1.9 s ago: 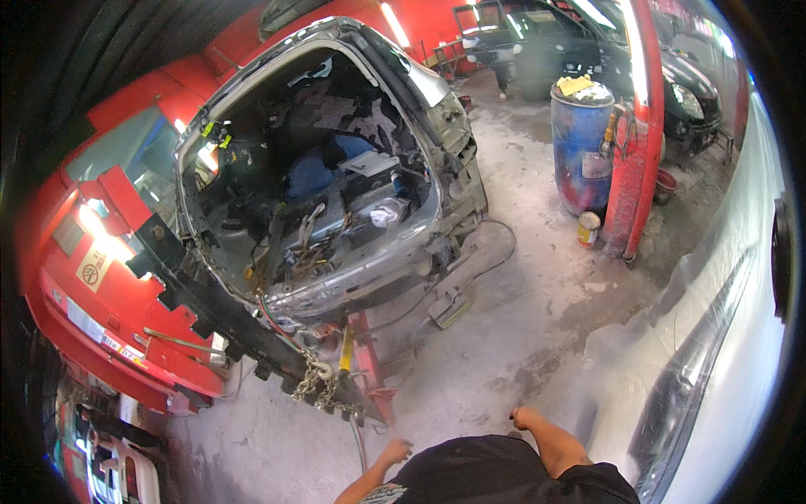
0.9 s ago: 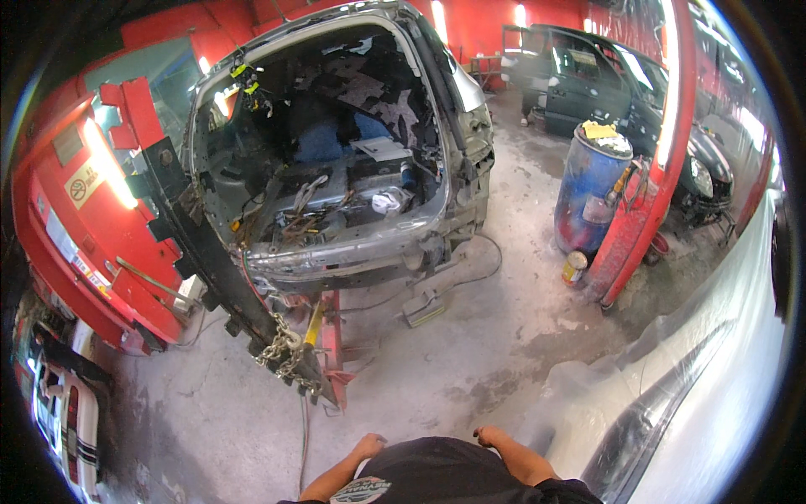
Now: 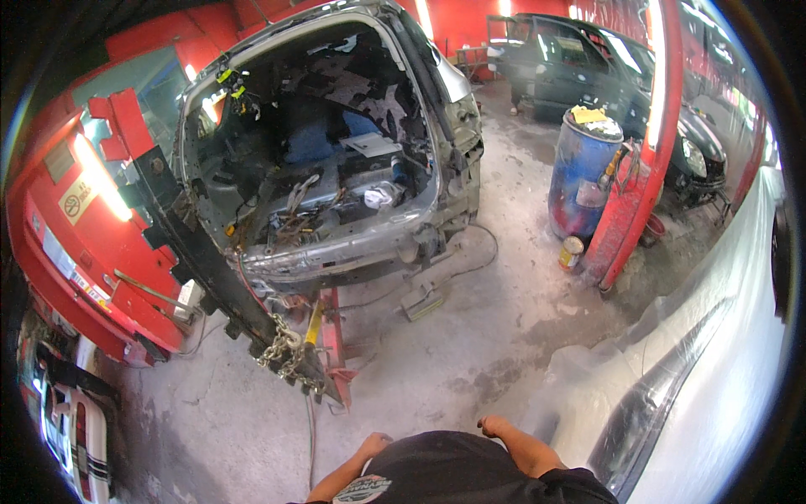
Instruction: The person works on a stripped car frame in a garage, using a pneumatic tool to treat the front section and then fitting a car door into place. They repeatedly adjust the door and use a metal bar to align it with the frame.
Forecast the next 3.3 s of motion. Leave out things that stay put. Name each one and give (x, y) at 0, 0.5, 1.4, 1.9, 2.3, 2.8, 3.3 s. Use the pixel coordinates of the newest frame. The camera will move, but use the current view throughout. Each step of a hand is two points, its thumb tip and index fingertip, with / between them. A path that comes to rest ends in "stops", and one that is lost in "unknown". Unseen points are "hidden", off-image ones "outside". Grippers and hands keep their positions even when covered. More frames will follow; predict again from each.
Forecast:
left hand: (391, 442)/(390, 440) (390, 445)/(390, 443) (383, 470)/(385, 466) (363, 487)/(367, 483) outside outside (238, 488)/(241, 484)
right hand: (485, 431)/(479, 426) (485, 434)/(478, 429) (479, 445)/(472, 444) (458, 445)/(452, 443) (383, 462)/(377, 460) (338, 454)/(335, 453) (256, 425)/(254, 423)

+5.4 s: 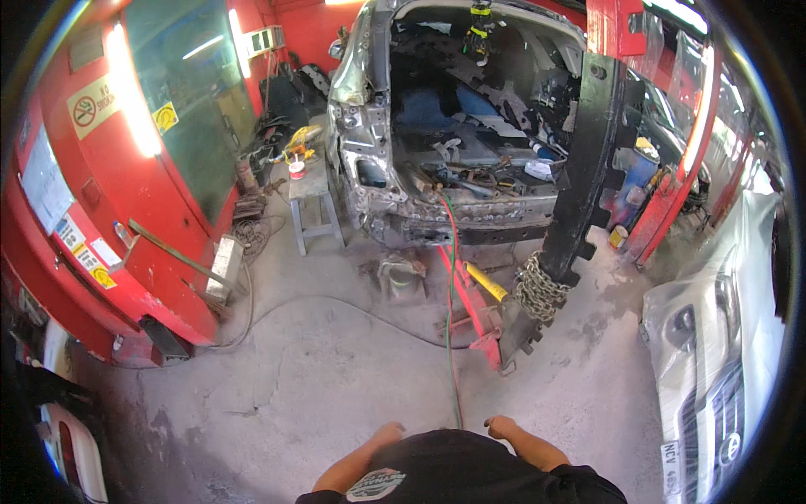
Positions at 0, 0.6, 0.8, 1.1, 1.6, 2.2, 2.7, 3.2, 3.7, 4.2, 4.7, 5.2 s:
left hand: (404, 436)/(405, 431) (381, 435)/(385, 433) (386, 436)/(391, 434) (370, 435)/(373, 432) (374, 432)/(377, 428) (371, 433)/(372, 432) (372, 437)/(370, 435) (359, 440)/(362, 438) (348, 438)/(353, 436) (346, 442)/(353, 439) (355, 443)/(354, 440) (366, 441)/(363, 438)
right hand: (492, 429)/(486, 425) (473, 419)/(466, 413) (477, 420)/(470, 415) (479, 425)/(472, 420) (470, 431)/(466, 424) (467, 436)/(462, 429) (468, 437)/(460, 432) (454, 439)/(450, 432) (445, 437)/(441, 430) (448, 440)/(442, 432) (451, 432)/(445, 426) (458, 428)/(456, 425)

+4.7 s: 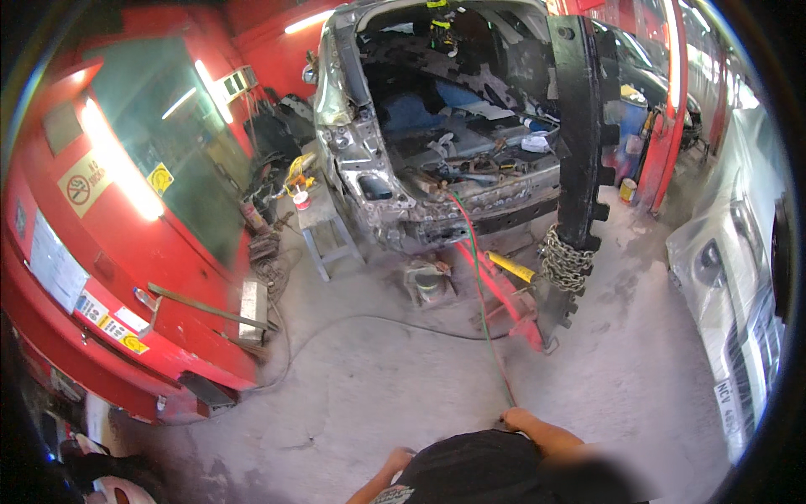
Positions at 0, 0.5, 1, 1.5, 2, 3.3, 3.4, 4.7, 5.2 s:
left hand: (416, 457)/(415, 454) (426, 452)/(424, 450) (441, 452)/(438, 450) (437, 451)/(437, 446) (409, 440)/(412, 436) (297, 378)/(301, 378) (290, 371)/(293, 371) (286, 240)/(291, 242) (302, 102)/(303, 97)
right hand: (508, 425)/(501, 421) (514, 420)/(512, 417) (527, 413)/(522, 411) (530, 415)/(525, 412) (523, 404)/(516, 404) (373, 311)/(374, 312) (355, 296)/(354, 296) (304, 178)/(304, 175) (314, 113)/(314, 105)

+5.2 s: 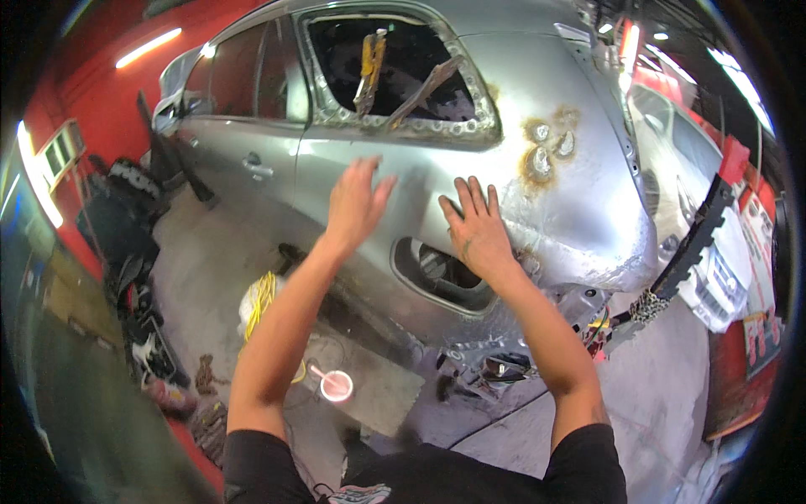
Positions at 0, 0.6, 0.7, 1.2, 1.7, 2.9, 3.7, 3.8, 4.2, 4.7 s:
rusty locking pliers: (424, 91) (439, 82) (437, 81) (379, 105) (435, 180) (621, 289) hidden hidden hidden hidden
left hand: (390, 182)/(377, 163) (420, 113)/(410, 112) (415, 111)/(408, 110) (366, 112)/(358, 97) (410, 225)/(402, 216) (558, 236)/(546, 194) (541, 243)/(539, 210) (535, 245)/(543, 211) (460, 124)/(455, 100) (385, 32)/(375, 37)
right hand: (458, 224)/(448, 198) (451, 228)/(444, 194) (450, 229)/(442, 194) (448, 227)/(443, 195) (453, 227)/(466, 203) (610, 305)/(611, 304) (635, 271)/(635, 263) (665, 257)/(665, 247) (537, 230)/(528, 200) (458, 211)/(458, 170)

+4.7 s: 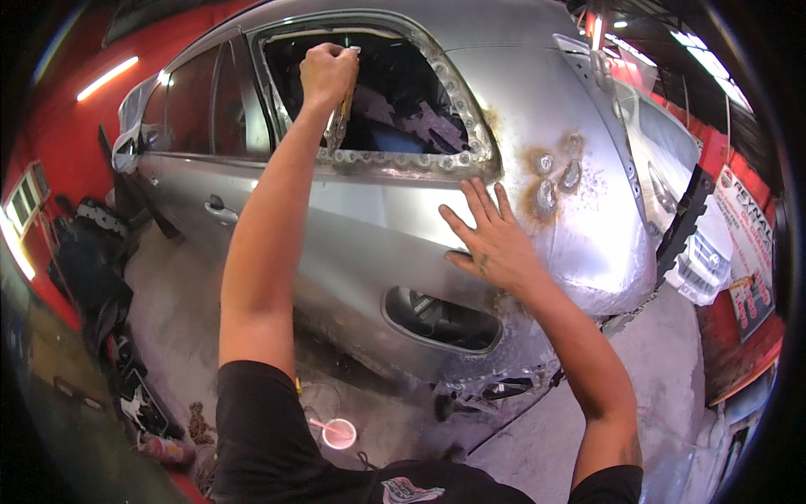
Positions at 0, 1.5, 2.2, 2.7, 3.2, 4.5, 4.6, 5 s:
yellow-handled locking pliers: (340, 111) (437, 305) (458, 311) (615, 412) (601, 290) hidden hidden hidden
left hand: (354, 49)/(342, 54) (412, 183)/(424, 191) (434, 223)/(453, 226) (425, 225)/(431, 227) (408, 220)/(404, 223) (436, 288)/(440, 285) (421, 303)/(427, 300) (404, 280)/(427, 267)
right hand: (453, 255)/(450, 209) (478, 232)/(469, 218) (494, 339)/(503, 335) (634, 416)/(624, 421) (606, 298)/(603, 299) (470, 175)/(456, 158) (469, 176)/(455, 156) (461, 174)/(453, 162)

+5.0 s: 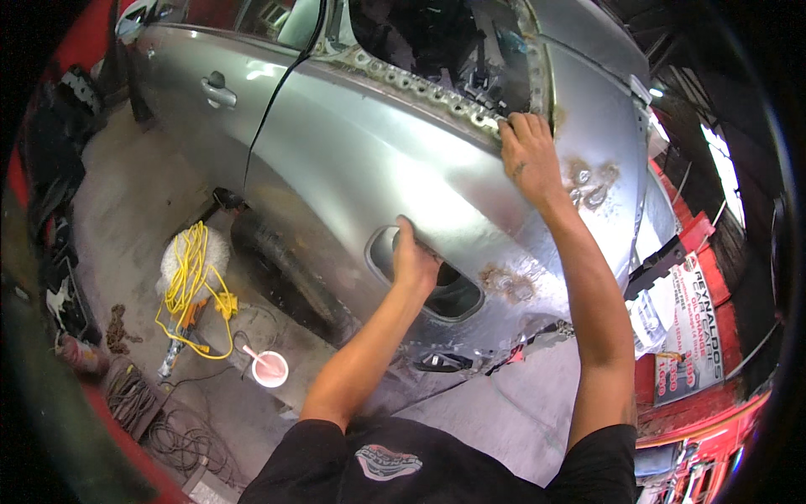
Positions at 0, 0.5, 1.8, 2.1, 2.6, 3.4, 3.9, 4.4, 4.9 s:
silver car quarter panel: (466, 208) (453, 207) (464, 220) (444, 208) (439, 211) (445, 250) (431, 328) (397, 373) (352, 463)
left hand: (406, 219)/(427, 216) (400, 216)/(428, 208) (418, 222)/(439, 220) (424, 219)/(442, 223) (422, 224)/(443, 225) (451, 294)/(467, 289) (455, 424)/(485, 390) outside/(488, 469) outside
right hand: (509, 141)/(506, 127) (500, 130)/(507, 129) (502, 139)/(515, 145) (504, 135)/(519, 141) (507, 139)/(519, 146) (580, 206)/(588, 215) unknown

